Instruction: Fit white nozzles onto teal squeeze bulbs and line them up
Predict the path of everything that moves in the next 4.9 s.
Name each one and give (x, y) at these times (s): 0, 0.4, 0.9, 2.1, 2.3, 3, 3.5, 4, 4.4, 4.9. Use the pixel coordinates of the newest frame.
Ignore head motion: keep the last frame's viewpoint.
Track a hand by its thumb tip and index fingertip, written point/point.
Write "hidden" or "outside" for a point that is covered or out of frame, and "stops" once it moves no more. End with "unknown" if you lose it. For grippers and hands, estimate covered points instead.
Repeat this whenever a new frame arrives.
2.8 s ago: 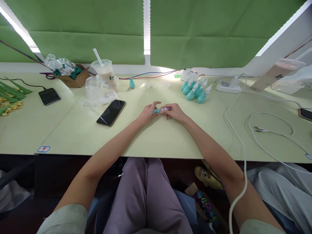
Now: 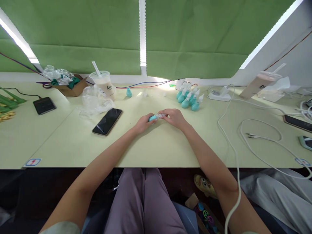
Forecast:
teal squeeze bulb with white nozzle: (154, 118) (154, 118) (154, 120) (154, 112) (156, 111) (166, 111) (167, 108) (166, 109) (167, 110) (169, 108)
left hand: (157, 119)/(155, 121) (156, 120)/(155, 120) (156, 121)/(155, 121) (153, 110)/(157, 108) (147, 106)/(152, 104) (134, 100)/(140, 102) (138, 101)/(144, 105) (139, 102)/(145, 106) (140, 103)/(146, 107) (142, 103)/(147, 109)
right hand: (162, 116)/(158, 115) (162, 116)/(157, 117) (161, 118)/(156, 120) (149, 118)/(147, 113) (152, 114)/(152, 112) (161, 113)/(161, 110) (162, 112)/(163, 109) (163, 109)/(161, 107) (164, 109)/(163, 108) (161, 111)/(163, 109)

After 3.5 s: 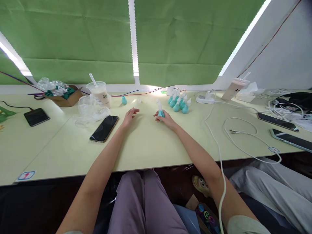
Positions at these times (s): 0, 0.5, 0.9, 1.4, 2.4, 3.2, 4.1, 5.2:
left hand: (134, 108)/(139, 111) (135, 108)/(140, 112) (136, 109)/(141, 113) (138, 109)/(143, 114) (140, 110)/(144, 116) stops

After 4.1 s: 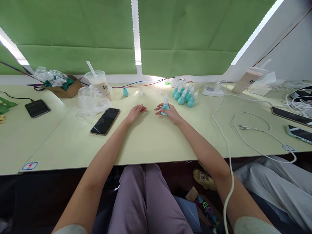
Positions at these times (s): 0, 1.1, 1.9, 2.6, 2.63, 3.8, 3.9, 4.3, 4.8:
teal squeeze bulb with white nozzle: (165, 109) (164, 105) (171, 104) stops
right hand: (159, 109)/(158, 107) (161, 106)/(161, 102) (165, 103)/(167, 103) (165, 103)/(168, 105) (166, 102)/(168, 104) (167, 103)/(168, 103) (167, 103)/(167, 102) (164, 106)/(167, 104) (167, 104)/(167, 104)

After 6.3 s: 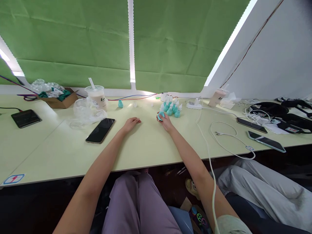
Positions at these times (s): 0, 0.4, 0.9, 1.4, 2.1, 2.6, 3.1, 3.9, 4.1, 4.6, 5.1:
teal squeeze bulb with white nozzle: (161, 116) (162, 114) (163, 115) (162, 114) (174, 113) (171, 116) (170, 115) (170, 114) (171, 114) (173, 114) (172, 116)
right hand: (158, 114)/(158, 114) (156, 115)/(158, 113) (159, 115)/(158, 113) (157, 116)/(160, 113) (171, 114)/(172, 113) (166, 117)/(167, 115) (166, 117)/(168, 115) (167, 117)/(170, 113) (168, 116)/(172, 112) (171, 117)/(174, 112) (173, 114)/(174, 112)

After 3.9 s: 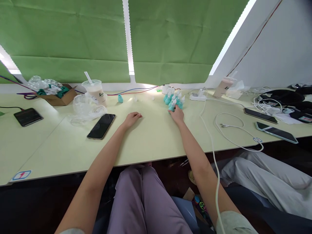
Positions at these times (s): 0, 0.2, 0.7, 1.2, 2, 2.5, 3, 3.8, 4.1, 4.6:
white nozzle collar: hidden hidden hidden hidden hidden hidden hidden (137, 102) (133, 108) (132, 109)
left hand: (140, 114)/(142, 118) (140, 114)/(142, 117) (141, 114)/(142, 118) (141, 114)/(142, 118) (140, 114)/(142, 118) (138, 113)/(139, 116) (133, 111)/(136, 114) (135, 111)/(134, 107) stops
right hand: (169, 110)/(172, 106) (170, 110)/(174, 105) (172, 110)/(176, 105) (175, 107)/(176, 105) (178, 104)/(182, 99) unknown

